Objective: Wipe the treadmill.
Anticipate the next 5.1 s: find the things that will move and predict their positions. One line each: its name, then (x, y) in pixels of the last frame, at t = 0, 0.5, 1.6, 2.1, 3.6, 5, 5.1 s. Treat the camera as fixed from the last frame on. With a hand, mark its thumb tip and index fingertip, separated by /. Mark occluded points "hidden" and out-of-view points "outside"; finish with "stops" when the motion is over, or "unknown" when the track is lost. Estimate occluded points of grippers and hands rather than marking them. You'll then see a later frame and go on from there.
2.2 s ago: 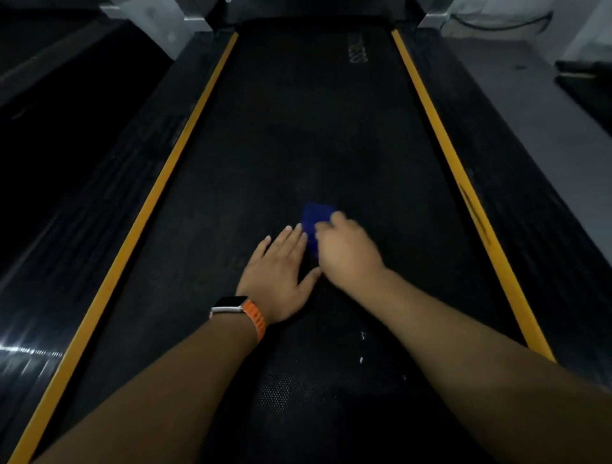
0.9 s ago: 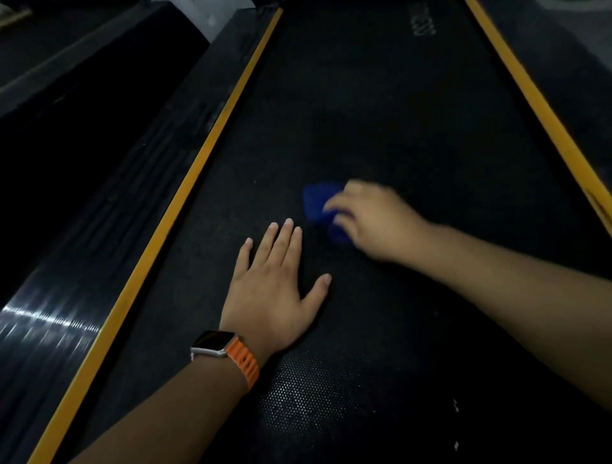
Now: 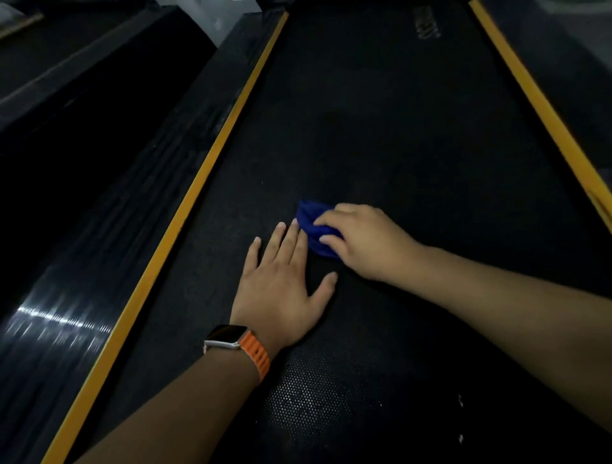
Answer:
blue cleaning cloth: (318, 227) (345, 185) (351, 205) (365, 179) (303, 234) (321, 123) (319, 122)
left hand: (333, 269)/(303, 222) (333, 268)/(304, 221) (332, 266)/(302, 218) (332, 266)/(301, 222) (251, 248)/(237, 210) (257, 252)/(241, 213) (257, 253)/(242, 213)
right hand: (319, 239)/(313, 226) (355, 191)/(351, 183) (359, 219)/(356, 207) (372, 197)/(371, 186) (316, 245)/(298, 231) (319, 135)/(319, 127) (317, 130)/(322, 122)

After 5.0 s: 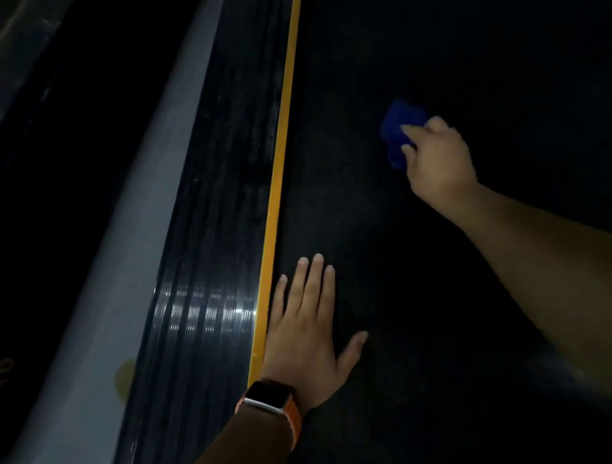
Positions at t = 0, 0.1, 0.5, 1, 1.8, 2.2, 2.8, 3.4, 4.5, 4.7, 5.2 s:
blue cleaning cloth: (404, 131) (399, 127) (340, 119) (314, 159) (353, 206) (356, 209) (291, 260) (361, 239) (390, 148) (329, 173) (416, 225)
left hand: (360, 325)/(325, 267) (360, 326)/(326, 267) (360, 325)/(323, 269) (358, 325)/(325, 265) (323, 319)/(288, 259) (271, 318)/(238, 260) (270, 318)/(239, 262) (272, 317)/(240, 261) (275, 319)/(241, 261) (272, 317)/(240, 259) (375, 303)/(346, 260)
right hand: (403, 150)/(397, 133) (398, 141)/(400, 124) (346, 126)/(339, 106) (327, 171)/(314, 154) (370, 236)/(354, 212) (367, 248)/(355, 221) (310, 285)/(278, 255) (399, 265)/(378, 237) (386, 177)/(385, 150) (359, 190)/(341, 164) (449, 257)/(426, 221)

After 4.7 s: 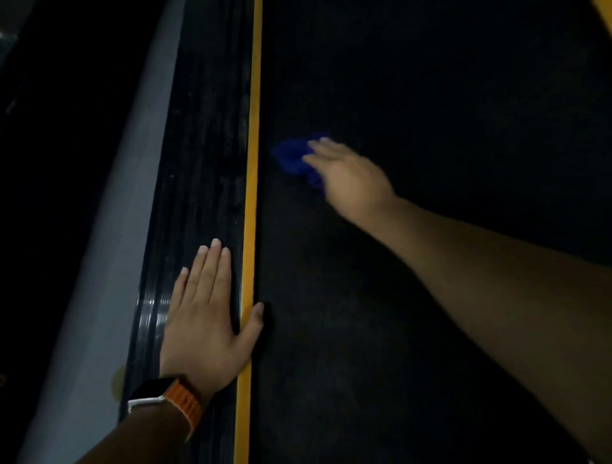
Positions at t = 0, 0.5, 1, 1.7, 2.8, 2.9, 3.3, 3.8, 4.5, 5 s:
blue cleaning cloth: (303, 159) (389, 200) (476, 208) (405, 151) (522, 106) (558, 108) (567, 144) (562, 184) (508, 219) (547, 158)
left hand: (258, 300)/(223, 248) (355, 277)/(326, 240) (356, 278)/(332, 241) (355, 280)/(332, 243) (356, 279)/(332, 242) (355, 279)/(331, 242) (355, 278)/(331, 240) (360, 279)/(330, 241) (469, 298)/(432, 257) (468, 298)/(434, 258)
right hand: (333, 173)/(314, 149) (422, 228)/(398, 196) (512, 249)/(485, 215) (415, 184)/(403, 153) (541, 130)/(528, 109) (574, 133)/(572, 113) (587, 174)/(579, 151) (560, 227)/(551, 197) (556, 254)/(520, 218) (590, 188)/(571, 148)

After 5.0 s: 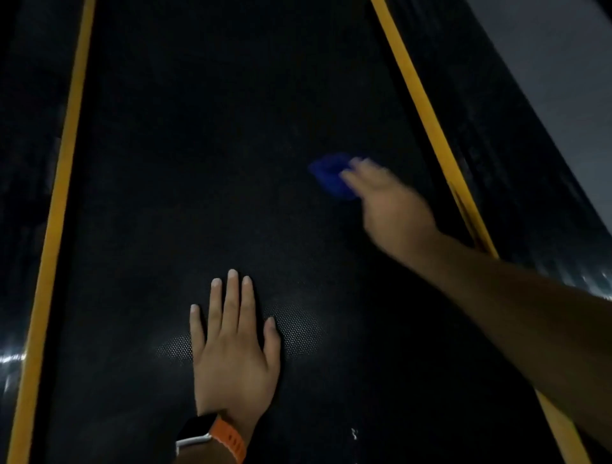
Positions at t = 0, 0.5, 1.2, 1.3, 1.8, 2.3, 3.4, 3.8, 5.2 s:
blue cleaning cloth: (338, 174) (335, 118) (274, 120) (273, 126) (326, 159) (355, 254) (320, 291) (337, 370) (328, 401)
left hand: (265, 318)/(241, 282) (269, 319)/(246, 282) (268, 321)/(246, 282) (267, 320)/(245, 282) (265, 317)/(242, 280) (265, 316)/(240, 278) (307, 457)/(284, 396) (306, 456)/(281, 396) outside/(294, 433)
right hand: (377, 198)/(356, 163) (358, 146)/(344, 117) (294, 145)/(275, 114) (292, 150)/(275, 124) (331, 196)/(324, 162) (377, 288)/(361, 250) (348, 319)/(325, 277) (373, 393)/(340, 357) (357, 414)/(334, 387)

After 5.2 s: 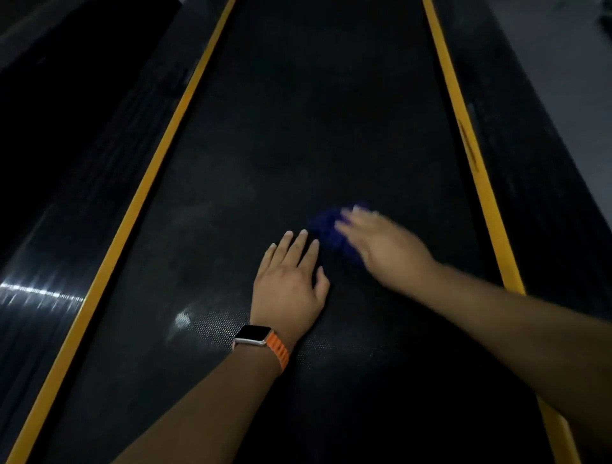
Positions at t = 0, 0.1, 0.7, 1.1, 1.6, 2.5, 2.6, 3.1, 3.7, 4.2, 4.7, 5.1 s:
blue cleaning cloth: (338, 229) (352, 176) (354, 217) (353, 197) (337, 213) (383, 182) (386, 221) (382, 225) (418, 265) (435, 206) (376, 165) (434, 181)
right hand: (357, 240)/(345, 222) (361, 189)/(354, 171) (367, 231)/(358, 209) (360, 211)/(353, 188) (346, 232)/(339, 202) (395, 197)/(390, 170) (401, 242)/(391, 210) (401, 248)/(388, 215) (440, 290)/(423, 255) (442, 237)/(441, 198) (361, 190)/(373, 165) (412, 209)/(430, 180)

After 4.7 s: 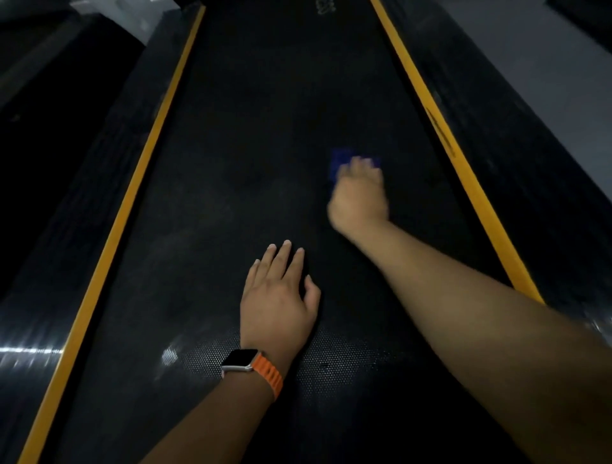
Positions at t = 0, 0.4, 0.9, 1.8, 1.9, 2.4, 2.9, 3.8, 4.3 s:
blue cleaning cloth: (350, 165) (411, 171) (370, 206) (327, 263) (340, 264) (371, 277) (392, 303) (328, 371) (332, 409)
left hand: (304, 277)/(294, 254) (305, 276)/(295, 253) (304, 278)/(294, 255) (304, 276)/(296, 250) (303, 275)/(295, 250) (303, 276)/(295, 248) (303, 281)/(295, 250) (294, 310)/(288, 276) (293, 331)/(286, 292)
right hand: (340, 192)/(348, 165) (394, 202)/(407, 171) (364, 234)/(364, 204) (338, 296)/(326, 274) (362, 288)/(351, 266) (399, 308)/(386, 280) (417, 344)/(403, 308) (356, 437)/(330, 380) outside/(334, 412)

